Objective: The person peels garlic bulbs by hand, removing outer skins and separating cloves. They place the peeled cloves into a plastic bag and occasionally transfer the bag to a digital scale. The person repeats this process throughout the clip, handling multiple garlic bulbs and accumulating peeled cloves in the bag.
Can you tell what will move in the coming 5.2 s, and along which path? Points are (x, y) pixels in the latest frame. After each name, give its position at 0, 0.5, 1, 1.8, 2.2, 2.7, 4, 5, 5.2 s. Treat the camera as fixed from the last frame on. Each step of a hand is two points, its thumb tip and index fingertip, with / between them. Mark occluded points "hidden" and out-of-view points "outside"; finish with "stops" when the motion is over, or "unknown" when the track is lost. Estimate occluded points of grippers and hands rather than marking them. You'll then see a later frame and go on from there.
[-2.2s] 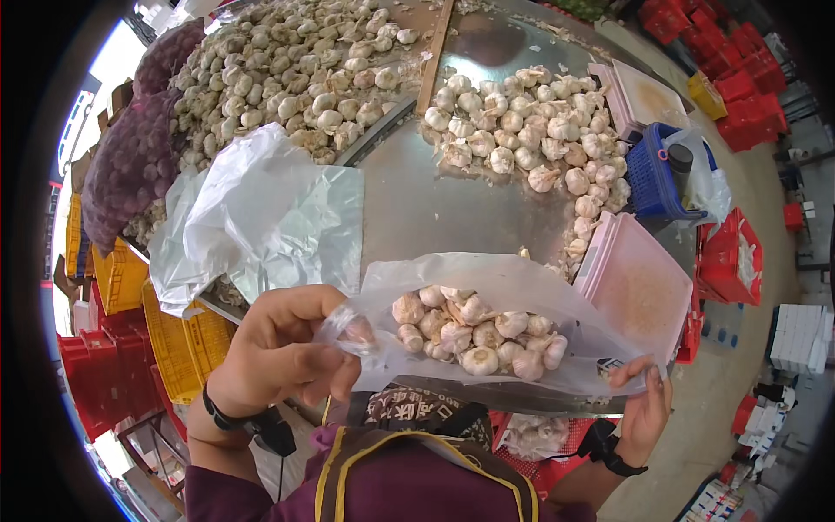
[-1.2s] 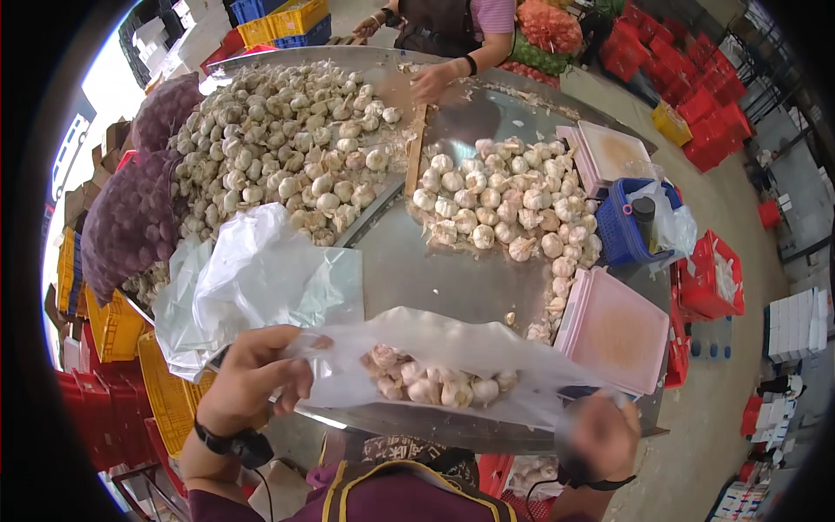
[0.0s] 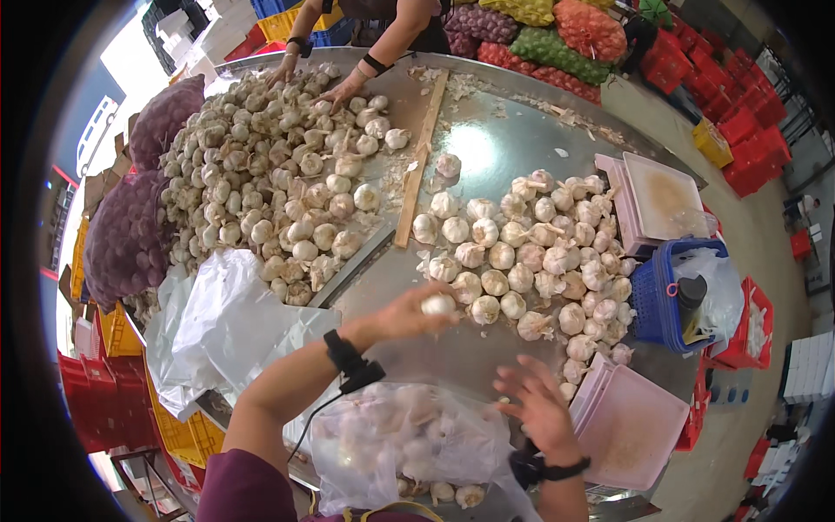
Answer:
white garlic bulb: (438, 307) (489, 405) (475, 396) (484, 423) (467, 442) (450, 510) (395, 520) hidden hidden
white garlic bulb: (427, 228) (434, 242) (454, 335) (473, 389) (462, 411) hidden hidden hidden hidden
white garlic bulb: (444, 268) (444, 268) (444, 268) (447, 274) (451, 381) (448, 457) (390, 482) hidden hidden
left hand: (453, 318)/(454, 298) (429, 258)/(433, 232) (466, 361)/(477, 338) (455, 288)/(447, 258) (455, 404)/(449, 374) (448, 479)/(448, 444) outside/(255, 510) outside/(286, 513) outside
right hand: (544, 379)/(520, 365) (497, 391)/(487, 386) (490, 361)/(450, 365) (499, 396)/(473, 372) (489, 409)/(457, 385) (462, 473)/(440, 435) (393, 481)/(381, 467) (554, 504)/(573, 499) (552, 512)/(549, 507)

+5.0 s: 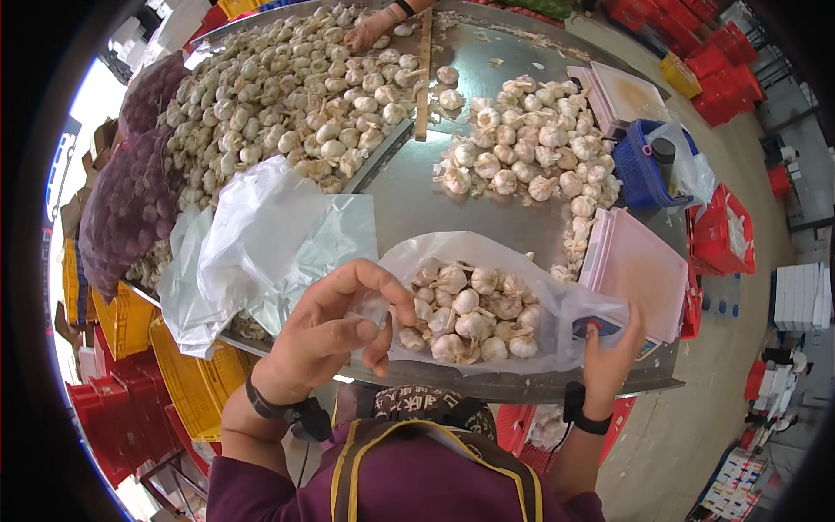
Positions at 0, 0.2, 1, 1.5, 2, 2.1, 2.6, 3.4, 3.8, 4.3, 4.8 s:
translucent plastic bag of garlic: (470, 308) (469, 310) (571, 335) (715, 289) (686, 287) (684, 290) (682, 284) (667, 274) stops
white garlic bulb: (505, 181) (505, 181) (505, 181) (505, 181) (505, 181) (505, 181) (505, 181) (505, 181) (512, 223) (520, 278) (537, 301)
white garlic bulb: (541, 188) (541, 188) (541, 188) (541, 188) (541, 188) (541, 188) (541, 188) (541, 188) (541, 188) (541, 188) (544, 205)
left hand: (366, 332)/(393, 297) (348, 339)/(381, 304) (134, 304)/(184, 185) (828, 263)/(825, 238) (742, 280)/(752, 256) (749, 272)/(759, 250) (734, 230)/(739, 218) (549, 178)/(544, 174) (522, 195)/(526, 179) (540, 238)/(537, 218) (541, 201)/(549, 209)
right hand: (604, 324)/(619, 312) (605, 331)/(599, 331) (767, 381)/(760, 328) (824, 335)/(822, 311) (769, 311)/(772, 298) (772, 308)/(775, 294) (768, 306)/(775, 292) (662, 383)/(656, 370) (529, 331)/(525, 323) (533, 267)/(520, 267) (540, 284)/(531, 275)

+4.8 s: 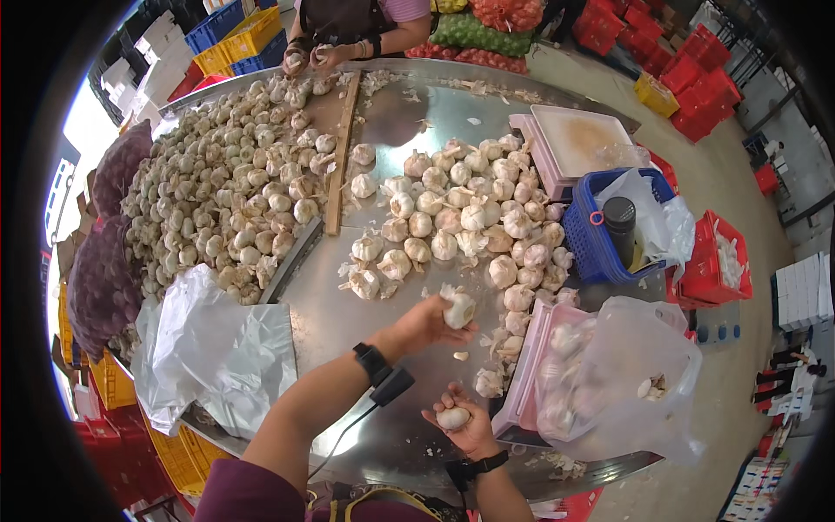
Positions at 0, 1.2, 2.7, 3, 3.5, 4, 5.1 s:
white garlic bulb: (453, 418) (434, 461) (427, 510) (430, 506) (408, 477) (408, 465) (399, 482)
white garlic bulb: (458, 309) (420, 431) hidden hidden (374, 460) (383, 441) (378, 453)
large yellowish garlic bulb: (444, 245) (383, 345) (407, 471) (417, 471) (274, 423) hidden hidden
white garlic bulb: (364, 282) (364, 282) (364, 282) (364, 282) (364, 282) (364, 282) (336, 330)
left hand: (455, 306)/(471, 309) (378, 340)/(407, 325) (419, 498)/(425, 450) (428, 493)/(435, 455) (280, 419)/(282, 413) (131, 415)/(135, 408) (336, 328)/(346, 315)
right hand: (461, 396)/(451, 386) (436, 438)/(418, 407) (426, 470)/(403, 439) (428, 462)/(407, 444) (396, 436)/(377, 436) (407, 426)/(386, 417) (404, 440)/(379, 428)

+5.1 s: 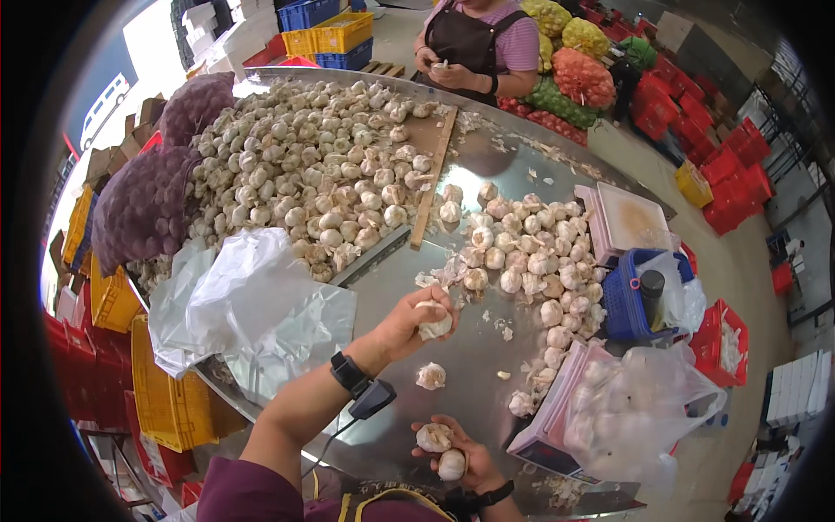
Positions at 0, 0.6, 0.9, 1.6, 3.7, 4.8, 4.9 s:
translucent plastic bag of garlic: (633, 411) (633, 411) (645, 421) (650, 425) (477, 480) (404, 437) (414, 441)
white garlic bulb: (451, 465) (543, 519) outside hidden hidden hidden hidden
white garlic bulb: (434, 437) (534, 490) (616, 493) hidden hidden hidden hidden
white garlic bulb: (434, 320) (549, 490) (627, 500) (643, 413) hidden hidden hidden
left hand: (442, 317)/(450, 309) (546, 464)/(566, 438) (673, 425)/(676, 402) (654, 446)/(649, 447) outside/(408, 490) (319, 473)/(363, 425) (341, 480)/(383, 435)
right hand: (457, 431)/(433, 418) (572, 498)/(540, 478) (650, 504)/(628, 485) (653, 408)/(638, 394) (647, 520)/(623, 502) (530, 511)/(519, 492) (520, 514)/(510, 493)

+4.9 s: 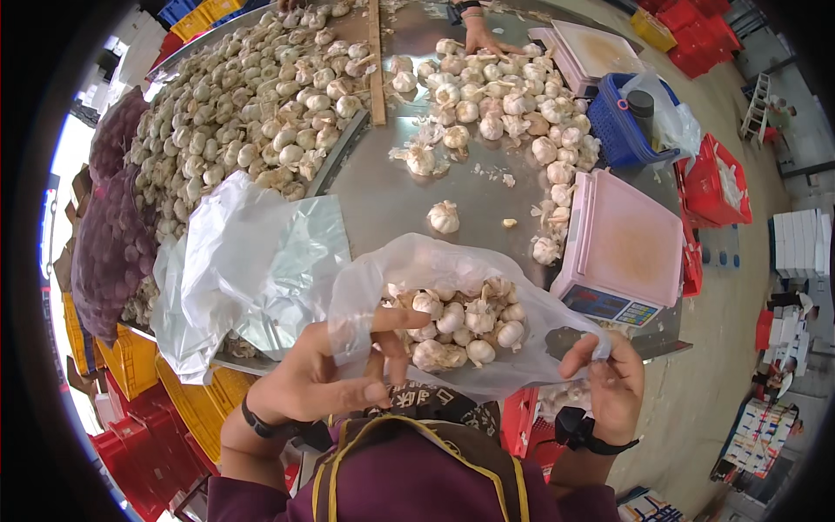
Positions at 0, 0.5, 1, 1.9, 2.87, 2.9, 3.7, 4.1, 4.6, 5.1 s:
translucent plastic bag of garlic: (450, 320) (444, 305) (444, 310) (436, 294) (427, 308) (433, 308) (441, 305) (444, 302) (456, 307) (439, 308)
left hand: (387, 394)/(414, 317) (455, 397)/(478, 371) (405, 379)/(407, 356) (437, 346)/(441, 338) (369, 251)/(363, 255) (369, 247)/(364, 251) (401, 271)/(408, 271) (407, 287)/(420, 281) (437, 281)/(439, 281) (403, 266)/(399, 267)
right hand: (599, 365)/(577, 344) (479, 398)/(472, 371) (478, 326)/(469, 305) (448, 333)/(440, 319) (473, 379)/(469, 374) (477, 376)/(471, 372) (439, 290)/(420, 288) (425, 310)/(428, 307) (442, 322)/(444, 311) (450, 370)/(454, 366)

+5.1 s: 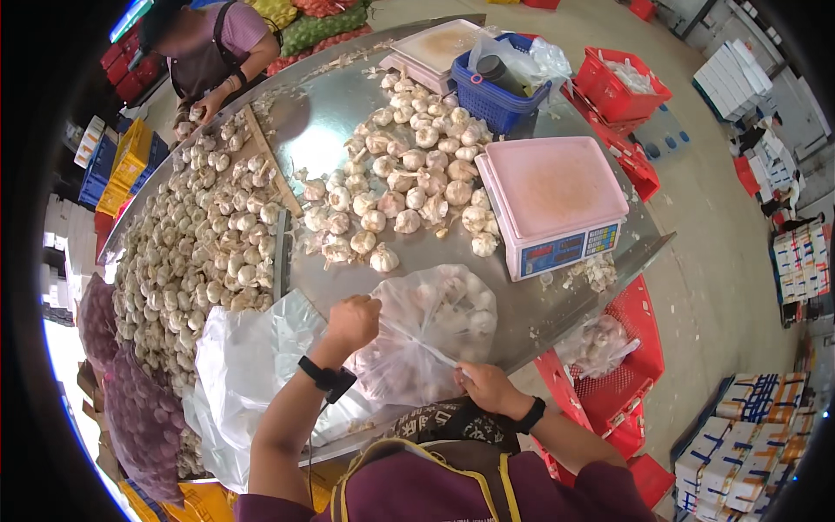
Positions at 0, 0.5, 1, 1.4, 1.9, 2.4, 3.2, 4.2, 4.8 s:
translucent plastic bag of garlic: (424, 333) (427, 329) (514, 366) (635, 388) (592, 364) (601, 355) hidden hidden hidden
empty white plastic bag: (245, 365) (245, 365) (245, 365) (245, 365) (245, 365) (245, 365) (231, 376) (417, 311) (400, 349)
left hand: (374, 314)/(371, 317) (385, 349)/(382, 354) (312, 398)/(321, 384) (470, 406)/(477, 403) (582, 382)/(589, 374) (341, 408)/(338, 405) (261, 415)/(255, 411) (253, 382)/(221, 356) (283, 321)/(298, 303)
right hand: (457, 377)/(459, 373) (420, 341)/(420, 334) (565, 416)/(578, 411) (642, 396)/(647, 399) (597, 396)/(599, 397) (644, 328)/(640, 325) (263, 362)/(271, 367) (428, 348)/(418, 318) (422, 339)/(407, 325)

